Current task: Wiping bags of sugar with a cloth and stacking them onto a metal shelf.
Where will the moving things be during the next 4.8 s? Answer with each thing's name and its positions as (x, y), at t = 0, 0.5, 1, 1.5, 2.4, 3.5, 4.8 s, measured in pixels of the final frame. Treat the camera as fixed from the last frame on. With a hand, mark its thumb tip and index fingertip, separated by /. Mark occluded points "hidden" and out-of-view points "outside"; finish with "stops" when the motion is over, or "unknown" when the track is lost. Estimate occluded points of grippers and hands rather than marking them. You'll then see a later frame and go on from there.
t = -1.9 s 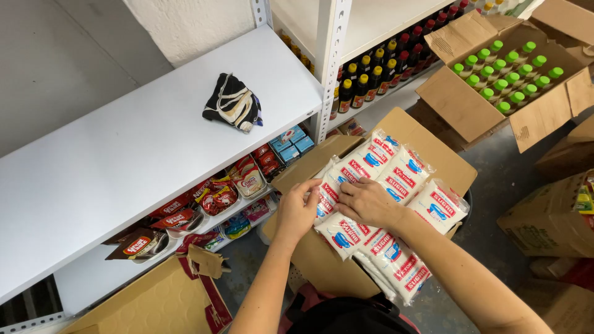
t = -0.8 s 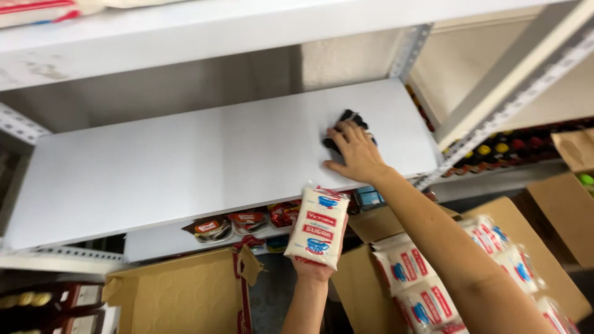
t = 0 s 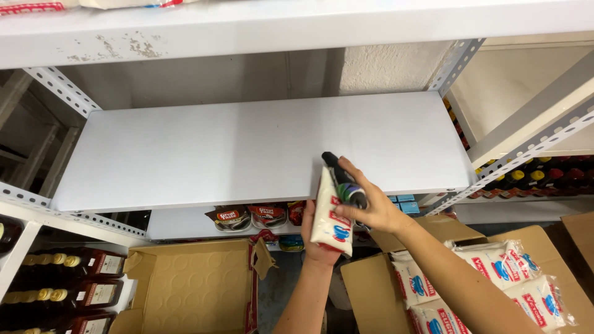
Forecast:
black patterned cloth: (345, 184) (322, 262) (387, 221) (397, 228) (363, 223) (350, 242) (411, 187)
white Victoria sugar bag: (332, 213) (327, 205) (331, 210) (364, 217) (334, 225) (333, 217) (387, 206)
left hand: (309, 200)/(331, 180) (296, 198)/(330, 191) (299, 199)/(332, 183) (306, 190)/(317, 170) (307, 208)/(333, 190) (308, 199)/(335, 185) (361, 175)/(347, 150)
right hand: (337, 213)/(336, 169) (340, 283)/(312, 247) (389, 212)/(388, 187) (407, 214)/(372, 205) (349, 234)/(366, 188) (375, 252)/(341, 230) (438, 188)/(385, 168)

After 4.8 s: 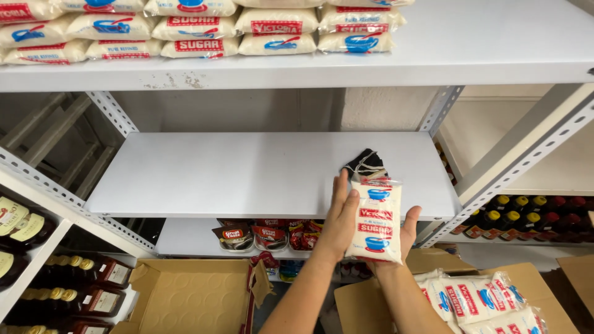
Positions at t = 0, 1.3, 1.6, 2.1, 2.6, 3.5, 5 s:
white Victoria sugar bag: (375, 220) (420, 165) outside outside outside outside hidden
left hand: (352, 189)/(343, 171) (396, 174)/(395, 143) (380, 55)/(379, 17) (314, 64)/(322, 40) (304, 67)/(313, 48) (324, 84)/(334, 66) (449, 286)/(453, 271)
right hand: (419, 207)/(375, 189) (449, 146)/(434, 143) outside outside outside outside (511, 304)/(504, 289)

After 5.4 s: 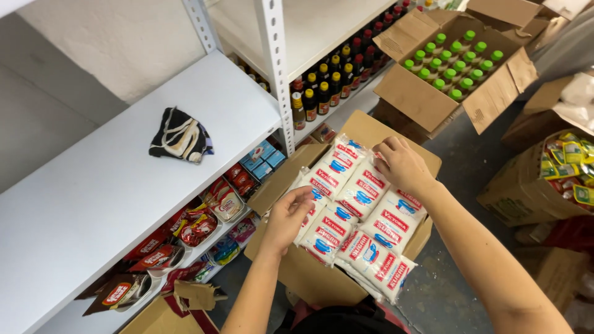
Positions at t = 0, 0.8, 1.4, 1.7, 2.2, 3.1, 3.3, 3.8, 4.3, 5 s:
black patterned cloth: (181, 136) (181, 136) (181, 136) (181, 136) (162, 127) (115, 225) (103, 282) (164, 200) (186, 178) (127, 225)
white Victoria sugar bag: (394, 220) (391, 217) (263, 214) (200, 221) (162, 233) (158, 210) (155, 210) (129, 218) (166, 204) (142, 227)
left hand: (310, 202)/(312, 190) (331, 200)/(334, 190) (235, 182)/(255, 163) (168, 214)/(193, 184) (120, 247)/(143, 210) (129, 223)/(130, 196) (126, 252)/(124, 218) (82, 229)/(113, 181) (112, 214)/(132, 189) (115, 233)/(134, 198)
right hand: (376, 161)/(375, 151) (377, 174)/(389, 173) (235, 158)/(247, 159) (163, 170)/(182, 169) (150, 159)/(146, 115) (145, 247)/(98, 216) (153, 302)/(86, 281) (162, 174)/(158, 169) (197, 168)/(168, 181) (162, 245)/(135, 205)

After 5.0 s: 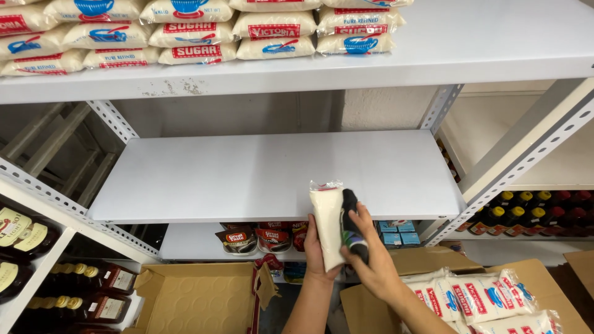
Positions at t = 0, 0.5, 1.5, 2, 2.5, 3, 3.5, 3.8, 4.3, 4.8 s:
black patterned cloth: (353, 225) (313, 225) (359, 162) (375, 181) stops
white Victoria sugar bag: (329, 225) (350, 220) (326, 223) (322, 209) (370, 192) (384, 190) (440, 63) outside outside outside
left hand: (309, 216)/(335, 202) (315, 220)/(346, 199) (306, 209)/(329, 192) (290, 199)/(316, 185) (335, 171)/(324, 152) (372, 202)/(361, 169) (409, 87)/(387, 20) (340, 26)/outside (286, 62)/(284, 20) (292, 73)/(291, 33)
right hand: (343, 251)/(349, 212) (314, 254)/(301, 208) (353, 172)/(356, 153) (337, 189)/(337, 171) (388, 193)/(372, 182) (401, 195)/(393, 173) (480, 44)/(487, 13) outside outside outside

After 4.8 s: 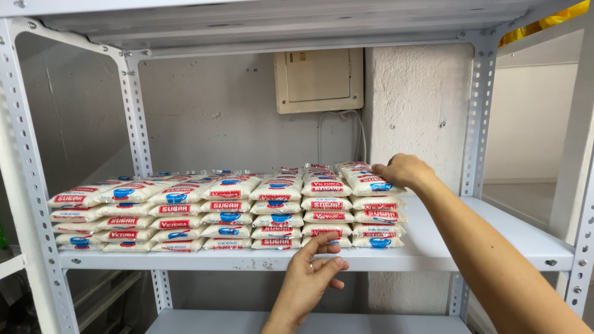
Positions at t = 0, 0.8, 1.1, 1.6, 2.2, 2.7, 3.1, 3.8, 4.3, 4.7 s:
left hand: (340, 259)/(337, 236) (353, 269)/(351, 248) (363, 274)/(360, 250) (417, 285)/(415, 260) outside outside outside outside outside outside
right hand: (372, 168)/(390, 178) (355, 175)/(356, 173) (367, 168)/(366, 153) (461, 241)/(446, 212) outside outside outside outside outside outside

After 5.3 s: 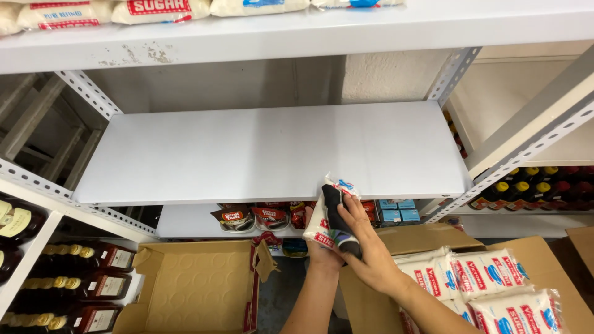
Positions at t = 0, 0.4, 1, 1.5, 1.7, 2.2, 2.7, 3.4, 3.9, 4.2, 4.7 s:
black patterned cloth: (340, 221) (351, 205) (358, 218) (383, 216) (371, 224) (359, 226) (342, 196) (332, 198) (381, 154) (392, 157) (392, 157)
white Victoria sugar bag: (329, 217) (335, 229) (325, 219) (354, 228) (340, 230) (329, 230) (346, 236) (324, 210) (327, 207) (328, 200) (347, 194)
left hand: (306, 209)/(332, 193) (312, 213)/(339, 196) (294, 211)/(328, 193) (303, 203)/(313, 186) (311, 216)/(336, 201) (304, 213)/(333, 196) (321, 216)/(347, 202) (297, 193)/(320, 180) (297, 194)/(324, 177) (297, 188)/(324, 173) (361, 190)/(341, 159)
right hand: (338, 250)/(338, 205) (342, 220)/(356, 188) (363, 206)/(352, 202) (393, 219)/(355, 211) (381, 218)/(350, 215) (349, 252)/(363, 206) (333, 211)/(342, 178) (364, 224)/(333, 198) (369, 173)/(377, 144) (339, 171)/(341, 150) (371, 189)/(348, 167)

